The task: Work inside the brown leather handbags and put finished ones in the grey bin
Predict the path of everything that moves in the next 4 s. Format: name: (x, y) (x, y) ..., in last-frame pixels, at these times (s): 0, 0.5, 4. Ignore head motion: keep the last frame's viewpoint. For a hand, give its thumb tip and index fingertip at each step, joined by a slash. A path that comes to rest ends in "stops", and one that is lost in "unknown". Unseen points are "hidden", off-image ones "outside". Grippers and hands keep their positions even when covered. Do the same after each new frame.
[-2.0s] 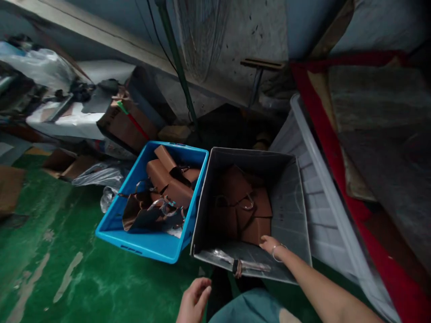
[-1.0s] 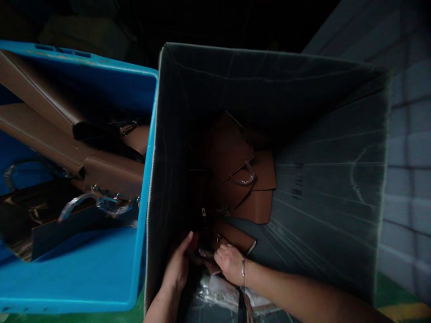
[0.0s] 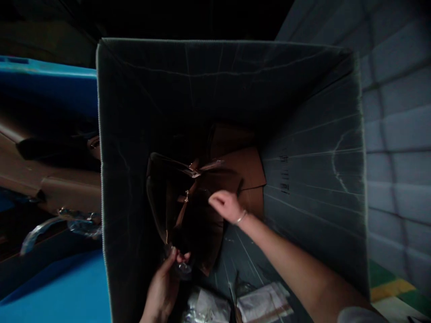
brown leather handbag: (205, 235) (209, 247) hidden
brown leather handbag: (222, 183) (216, 198) hidden
left hand: (181, 250)/(180, 255) (171, 265)/(169, 273) (209, 260)/(208, 247)
right hand: (211, 205)/(207, 204) (231, 201)/(236, 201) (222, 205)/(222, 198)

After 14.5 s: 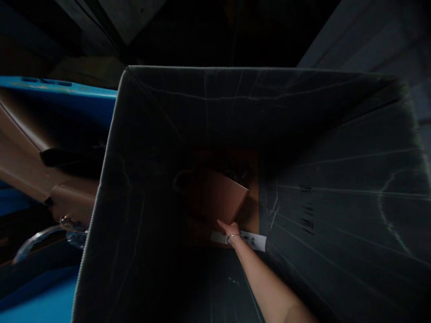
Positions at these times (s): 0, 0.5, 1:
brown leather handbag: hidden (217, 199) (223, 260)

